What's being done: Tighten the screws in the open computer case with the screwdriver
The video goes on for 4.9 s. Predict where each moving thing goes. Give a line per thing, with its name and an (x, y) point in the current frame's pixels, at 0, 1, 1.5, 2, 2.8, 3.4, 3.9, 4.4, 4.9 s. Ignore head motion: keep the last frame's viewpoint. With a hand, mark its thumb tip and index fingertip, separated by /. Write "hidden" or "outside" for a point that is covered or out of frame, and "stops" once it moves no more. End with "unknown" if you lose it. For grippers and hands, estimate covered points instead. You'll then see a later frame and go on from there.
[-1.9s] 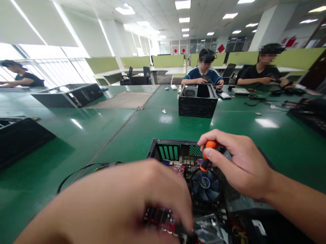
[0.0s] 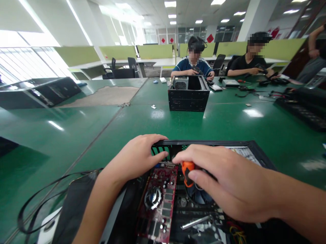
orange and black screwdriver: (188, 174) hidden hidden hidden (235, 195) (236, 195) (232, 196) (231, 198) (231, 199)
left hand: (165, 152)/(167, 142) (163, 159)/(164, 146) (160, 160)/(163, 149) (161, 159)/(163, 147) (163, 157)/(164, 145) stops

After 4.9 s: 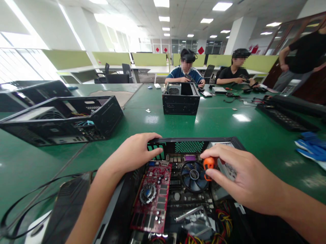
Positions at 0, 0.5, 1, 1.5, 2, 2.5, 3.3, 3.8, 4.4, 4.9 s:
orange and black screwdriver: (208, 168) (203, 169) (196, 175) (192, 177) (192, 180) (221, 173) (212, 171) (211, 172) (214, 175) (219, 180)
right hand: (211, 167)/(203, 163) (217, 170)/(204, 158) (208, 174)/(199, 169) (204, 175)/(193, 173) (202, 180)/(192, 178) (223, 166)/(212, 164) (217, 164)/(207, 168) (216, 166)/(206, 169) (207, 171)/(207, 170) (210, 173)/(207, 173)

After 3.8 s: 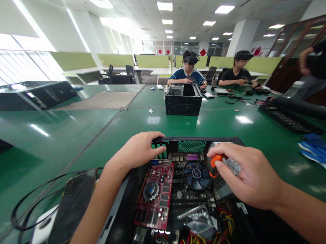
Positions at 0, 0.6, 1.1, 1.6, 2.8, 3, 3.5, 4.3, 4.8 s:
orange and black screwdriver: (215, 166) (217, 168) (222, 173) (215, 170) (197, 179) (198, 179) (198, 178) (201, 178) (197, 176)
right hand: (219, 160)/(209, 163) (211, 165)/(211, 164) (213, 167)/(211, 167) (214, 169)/(209, 163) (204, 183)/(199, 179) (206, 180)/(200, 178) (206, 179)/(199, 177) (199, 184)/(206, 177) (206, 178)/(193, 171)

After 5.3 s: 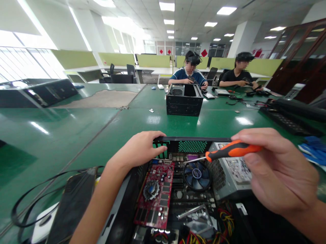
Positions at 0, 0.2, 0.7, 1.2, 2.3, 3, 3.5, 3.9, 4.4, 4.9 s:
orange and black screwdriver: (220, 154) (237, 167) (220, 165) (217, 165) (217, 166) (202, 173) (199, 173) (200, 175) (203, 176) (199, 174)
right hand: (243, 157)/(236, 145) (244, 159)/(237, 144) (220, 158)/(220, 162) (216, 159)/(215, 162) (219, 165)/(215, 164) (212, 175)/(202, 170) (209, 175)/(199, 172) (209, 178)/(199, 174) (200, 184)/(200, 174) (212, 175)/(196, 170)

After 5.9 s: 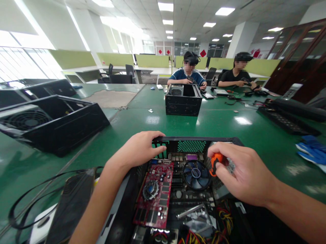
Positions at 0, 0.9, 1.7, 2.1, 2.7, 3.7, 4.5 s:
orange and black screwdriver: (215, 164) (215, 166) (199, 176) (199, 175) (196, 176) (220, 164) (217, 164)
right hand: (220, 165)/(211, 164) (211, 165)/(207, 158) (206, 177)/(194, 172) (203, 178)/(195, 173) (207, 178)/(193, 174) (215, 157)/(216, 165) (216, 163)/(212, 165)

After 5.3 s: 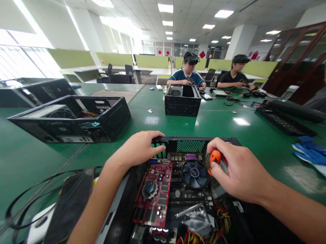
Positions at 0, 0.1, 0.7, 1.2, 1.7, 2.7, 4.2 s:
orange and black screwdriver: (214, 161) (212, 161) (195, 172) (194, 172) (198, 175) (196, 173) (213, 160)
right hand: (216, 162)/(211, 160) (214, 161)/(209, 158) (204, 172)/(189, 164) (203, 174)/(189, 167) (197, 179)/(194, 170) (202, 173)/(192, 168) (212, 157)/(208, 159)

